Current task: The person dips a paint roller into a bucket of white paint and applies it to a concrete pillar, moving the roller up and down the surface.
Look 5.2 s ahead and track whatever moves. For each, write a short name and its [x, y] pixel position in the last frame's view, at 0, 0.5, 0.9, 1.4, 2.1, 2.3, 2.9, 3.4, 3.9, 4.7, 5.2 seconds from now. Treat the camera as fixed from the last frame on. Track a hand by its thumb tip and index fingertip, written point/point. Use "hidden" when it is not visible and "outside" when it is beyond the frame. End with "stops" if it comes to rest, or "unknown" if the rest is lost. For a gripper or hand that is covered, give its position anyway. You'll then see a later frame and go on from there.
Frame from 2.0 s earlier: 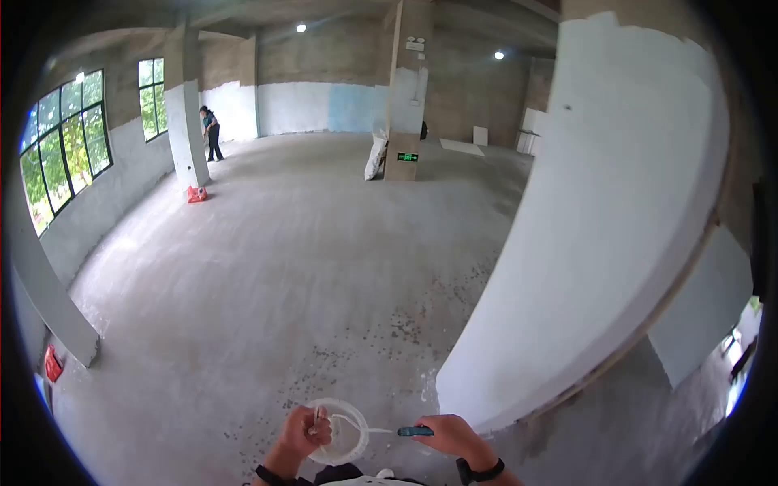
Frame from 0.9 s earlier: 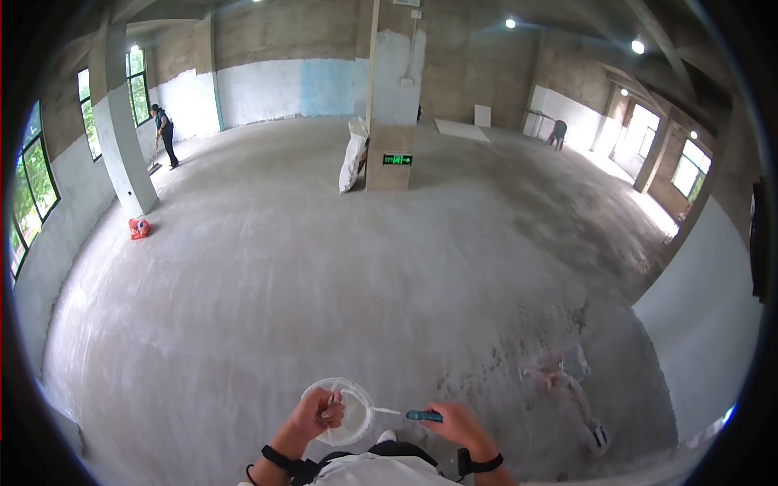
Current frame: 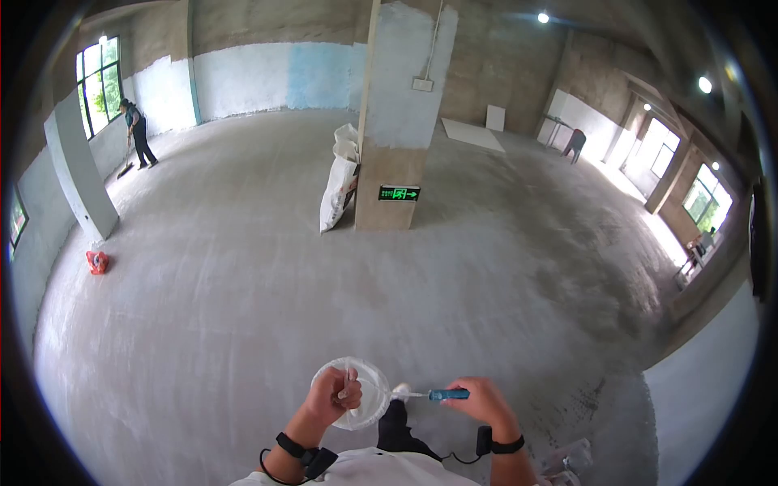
white paint bucket: [357, 395] [388, 208] [377, 167] [383, 141] [390, 121] [390, 120] [394, 115] [393, 118] [386, 131] [382, 114] [383, 110]
paint roller with blue handle: [411, 394] [416, 220] [402, 186] [399, 161] [401, 136] [402, 136] [405, 134] [406, 138] [402, 161] [396, 140] [402, 140]
left hand: [345, 375]/[351, 381] [369, 196]/[376, 199] [371, 161]/[377, 163] [371, 132]/[376, 136] [376, 113]/[381, 116] [376, 111]/[380, 114] [381, 107]/[385, 110] [381, 111]/[385, 113] [379, 128]/[382, 128] [374, 112]/[378, 112] [379, 108]/[383, 109]
right hand: [446, 400]/[453, 391] [441, 221]/[443, 218] [423, 188]/[427, 187] [416, 165]/[419, 165] [417, 138]/[418, 138] [418, 138]/[419, 137] [422, 137]/[423, 137] [421, 140]/[423, 139] [418, 160]/[417, 160] [411, 137]/[415, 139] [418, 136]/[425, 137]

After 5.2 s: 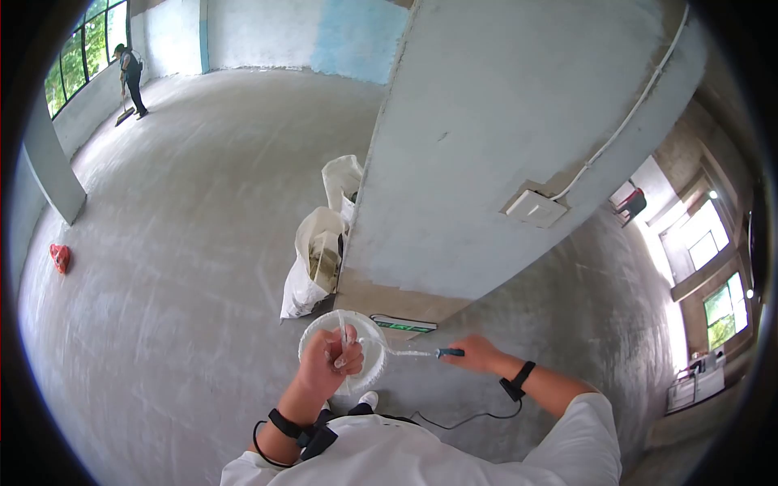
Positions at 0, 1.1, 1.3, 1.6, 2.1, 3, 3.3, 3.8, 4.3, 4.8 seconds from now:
white paint bucket: [348, 352] [374, 355] [354, 365] [319, 357] [272, 307] [301, 334] [358, 334] [380, 339] [316, 337] [249, 332]
paint roller with blue handle: [404, 352] [417, 359] [419, 353] [418, 345] [394, 340] [386, 339] [394, 344] [408, 347] [390, 342] [362, 346]
left hand: [337, 335]/[350, 342] [362, 329]/[374, 336] [358, 328]/[367, 336] [337, 317]/[341, 328] [303, 278]/[297, 297] [312, 292]/[316, 302] [337, 308]/[343, 318] [353, 313]/[365, 320] [315, 305]/[322, 313] [267, 301]/[268, 311]
right hand: [445, 361]/[459, 357] [446, 374]/[455, 377] [449, 369]/[454, 370] [445, 367]/[451, 364] [414, 362]/[426, 364] [419, 359]/[424, 357] [435, 361]/[437, 358] [441, 365]/[451, 366] [427, 363]/[429, 357] [393, 373]/[393, 361]

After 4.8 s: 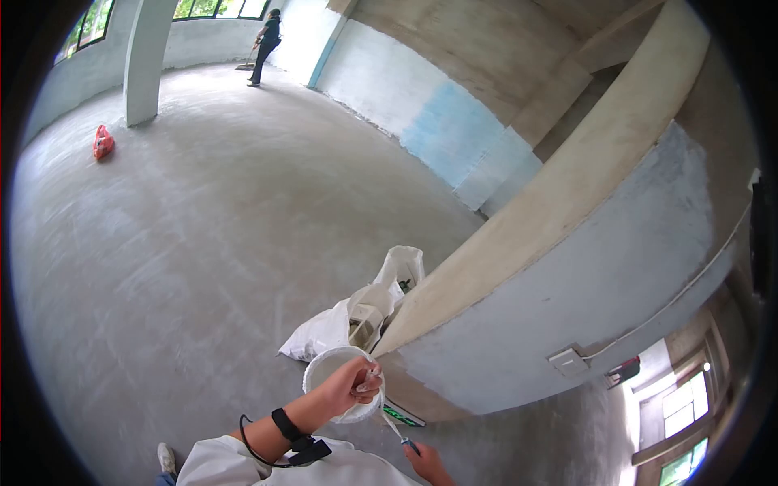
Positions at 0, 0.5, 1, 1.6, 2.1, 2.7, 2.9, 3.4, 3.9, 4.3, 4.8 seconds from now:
white paint bucket: [340, 384] [319, 380] [322, 383] [339, 382] [324, 368] [312, 366] [315, 370] [268, 377] [242, 401] [260, 406] [275, 402]
paint roller with blue handle: [389, 422] [368, 419] [363, 417] [384, 412] [476, 373] [486, 360] [471, 366] [468, 365] [470, 359] [475, 354] [451, 371]
left hand: [374, 367]/[372, 375] [349, 365]/[350, 373] [343, 362]/[346, 371] [346, 352]/[350, 362] [323, 331]/[326, 340] [307, 325]/[312, 337] [303, 330]/[310, 342] [269, 355]/[272, 362] [237, 379]/[239, 387] [241, 380]/[249, 390] [253, 376]/[260, 385]
right hand: [408, 452]/[410, 443] [387, 450]/[393, 458] [381, 453]/[388, 460] [396, 452]/[395, 458] [460, 415]/[445, 427] [463, 394]/[447, 405] [451, 398]/[435, 408] [447, 394]/[431, 405] [450, 389]/[434, 399] [457, 386]/[440, 401] [433, 404]/[418, 417]

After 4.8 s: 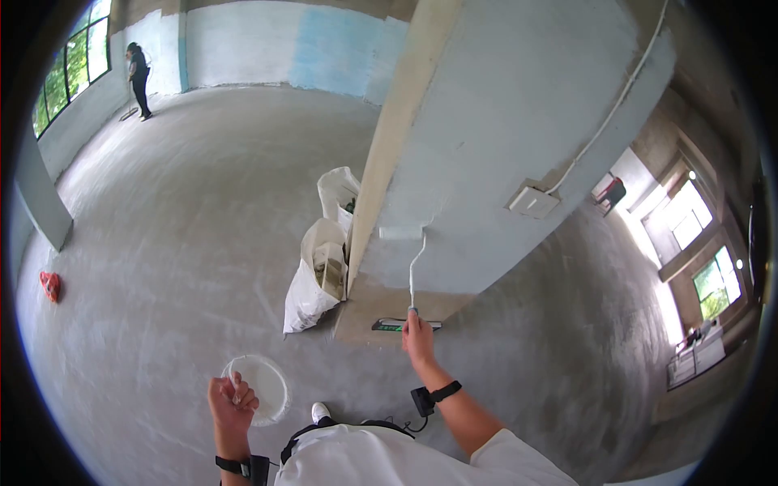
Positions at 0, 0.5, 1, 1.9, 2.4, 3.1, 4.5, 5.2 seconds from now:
white paint bucket: [258, 390] [266, 384] [276, 381] [293, 376] [325, 380] [370, 401] [399, 403] [404, 404]
paint roller with blue handle: [412, 266] [438, 249] [446, 264] [485, 253] [472, 279] [488, 262] [540, 263] [565, 259]
left hand: [225, 378]/[235, 382] [234, 371]/[244, 375] [238, 363]/[251, 368] [254, 352]/[268, 360] [283, 356]/[296, 366] [328, 383]/[340, 390] [364, 383]/[372, 393] [368, 382]/[382, 389]
right hand: [412, 310]/[406, 330] [432, 291]/[425, 311] [445, 306]/[437, 326] [483, 296]/[474, 317] [475, 316]/[469, 334] [494, 302]/[486, 315] [538, 300]/[528, 317] [557, 293]/[547, 311]

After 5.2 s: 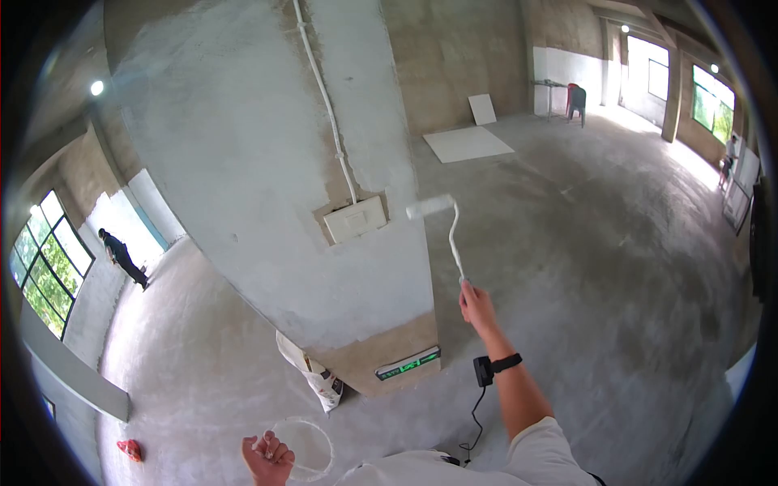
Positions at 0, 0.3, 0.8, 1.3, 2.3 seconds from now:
white paint bucket: [300, 450] [298, 450] [299, 451] [300, 451] [225, 435]
paint roller with blue handle: [452, 238] [431, 175] [431, 187] [431, 194] [247, 101]
left hand: [253, 434]/[269, 439] [254, 435]/[268, 439] [255, 434]/[271, 437] [258, 434]/[272, 437] [213, 433]/[214, 440]
right hand: [464, 281]/[465, 306] [454, 221]/[458, 251] [450, 234]/[453, 262] [449, 238]/[453, 267] [283, 157]/[299, 208]

